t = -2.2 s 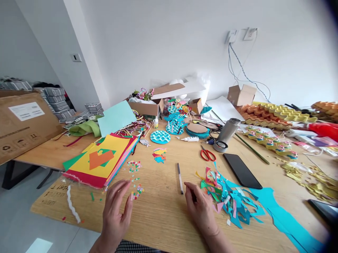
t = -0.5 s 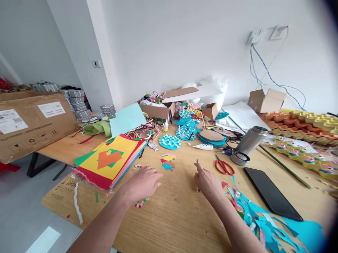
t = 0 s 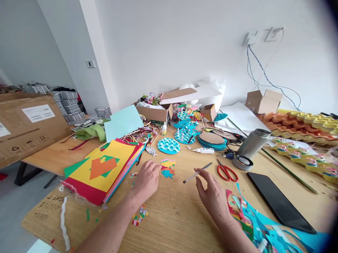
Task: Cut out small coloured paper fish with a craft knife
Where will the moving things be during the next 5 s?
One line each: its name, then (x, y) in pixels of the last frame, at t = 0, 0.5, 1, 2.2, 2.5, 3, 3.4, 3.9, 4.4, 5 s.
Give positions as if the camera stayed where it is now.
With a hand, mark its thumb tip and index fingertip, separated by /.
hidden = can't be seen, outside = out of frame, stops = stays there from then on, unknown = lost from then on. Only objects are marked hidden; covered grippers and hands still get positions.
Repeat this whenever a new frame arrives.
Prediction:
grey pen-style craft knife: (198, 173) (198, 174) (185, 183) (189, 182) (187, 184) (182, 189) (179, 197) (182, 196) (193, 191) (171, 163)
blue paper fish: (167, 174) (169, 178) (173, 183) (174, 189) (174, 193) (172, 193) (172, 192) (172, 192) (178, 195) (177, 196)
orange paper fish: (172, 171) (172, 171) (172, 171) (176, 181) (175, 184) (174, 184) (176, 187) (172, 185) (175, 186) (170, 187)
red paper fish: (165, 169) (165, 169) (165, 169) (165, 169) (165, 169) (165, 169) (165, 169) (165, 169) (165, 169) (169, 178)
left hand: (156, 173)/(163, 167) (168, 185)/(170, 181) (173, 189)/(174, 186) (171, 185)/(172, 181) (171, 186)/(174, 180) (163, 187)/(173, 180) (164, 189)/(176, 189) (162, 186)/(176, 188) stops
right hand: (199, 178)/(195, 170) (200, 178)/(198, 170) (187, 186)/(178, 180) (189, 190)/(180, 187) (185, 192)/(178, 190) (175, 196)/(173, 196) (170, 204)/(170, 208) (171, 208)/(174, 210) (177, 199)/(179, 202) (175, 175)/(167, 168)

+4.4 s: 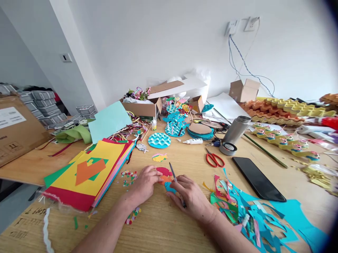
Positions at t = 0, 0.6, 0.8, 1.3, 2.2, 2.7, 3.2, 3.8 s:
grey pen-style craft knife: (177, 184) (164, 157) (164, 159) (166, 162) (168, 161) (175, 160) (176, 161) (194, 191)
yellow paper fish: (160, 158) (160, 158) (159, 160) (163, 161) (163, 161) (167, 163) (168, 163) (171, 164)
left hand: (153, 179)/(166, 180) (155, 180)/(167, 179) (154, 181)/(165, 181) (155, 170)/(162, 158) (165, 165)/(165, 158) unknown
right hand: (168, 192)/(170, 194) (167, 169)/(158, 162) (164, 171)/(158, 165) (168, 171)/(160, 168) (170, 171)/(164, 167) (174, 171)/(170, 166) (173, 167)/(168, 163) (187, 191)/(181, 188)

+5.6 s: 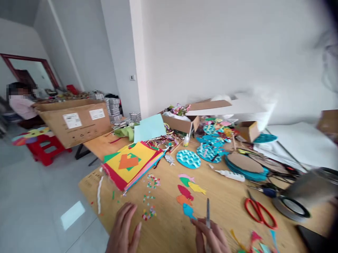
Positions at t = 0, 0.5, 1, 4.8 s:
L-shaped orange paper: (128, 162) (128, 162) (128, 162) (195, 214)
left hand: (136, 223)/(136, 206) (127, 192)/(129, 183) (128, 169)/(127, 164) (193, 203)/(192, 198)

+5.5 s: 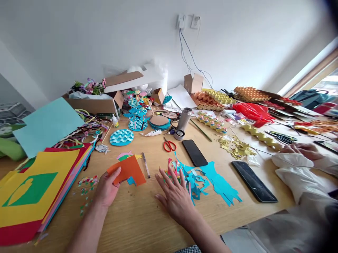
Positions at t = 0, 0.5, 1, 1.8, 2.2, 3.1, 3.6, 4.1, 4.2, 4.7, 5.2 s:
L-shaped orange paper: (131, 176) (132, 171) (132, 171) (140, 181) (147, 194) (153, 202) (155, 203) (159, 208) stops
right hand: (159, 192)/(156, 175) (159, 188)/(160, 172) (169, 203)/(168, 181) (184, 170)/(180, 169) (178, 167)/(179, 168) (184, 158)/(184, 161) (171, 169)/(169, 169) (173, 166)/(172, 167) (171, 169)/(170, 168) (172, 166)/(170, 172) (186, 156)/(182, 159)

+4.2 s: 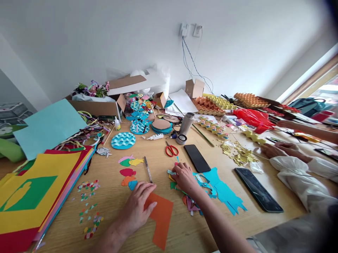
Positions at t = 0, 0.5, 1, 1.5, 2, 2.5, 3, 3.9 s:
short pale blue paper strip: hidden hidden (188, 162) (178, 173) (172, 175) (168, 175) (162, 174) (169, 181)
long pale blue paper strip: hidden hidden (187, 171) (178, 188) (173, 189) (171, 189) (178, 191) (176, 187)
left hand: (153, 200)/(157, 187) (153, 197)/(157, 187) (154, 190)/(158, 180) (178, 183)/(178, 179) (166, 180)/(170, 184) (164, 180)/(167, 186) (158, 175)/(159, 180) (169, 180)/(165, 185)
right hand: (174, 174)/(172, 174) (175, 172)/(173, 177) (190, 162)/(186, 164) (180, 176)/(178, 175) (172, 181)/(171, 176) (167, 182)/(167, 177) (174, 185)/(172, 178) (173, 180)/(170, 182)

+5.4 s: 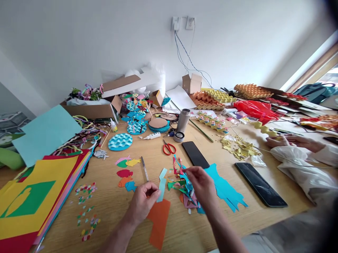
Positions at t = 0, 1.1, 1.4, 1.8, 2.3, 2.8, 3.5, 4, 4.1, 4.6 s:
long pale blue paper strip: (162, 190) (152, 183) (153, 184) (154, 184) (161, 189) (159, 188) (159, 186) (163, 175) stops
pale blue paper scrap: hidden hidden (199, 168) (203, 167) (168, 184) (181, 188) (169, 185) (179, 183) (182, 184) (170, 195)
left hand: (163, 190)/(159, 197) (154, 183)/(151, 190) (155, 184)/(153, 190) (156, 185)/(156, 189) (162, 191)/(162, 191) (161, 189)/(162, 193) (159, 185)/(160, 190) (162, 167)/(161, 164) (163, 164)/(161, 161) (171, 188)/(167, 189)
right hand: (186, 170)/(185, 173) (203, 174)/(199, 178) (199, 168)/(199, 170) (204, 167)/(204, 169) (168, 181)/(169, 183) (177, 179)/(180, 185) (169, 179)/(172, 187) (179, 177)/(179, 182) (182, 178)/(181, 182) (169, 187)/(168, 186)

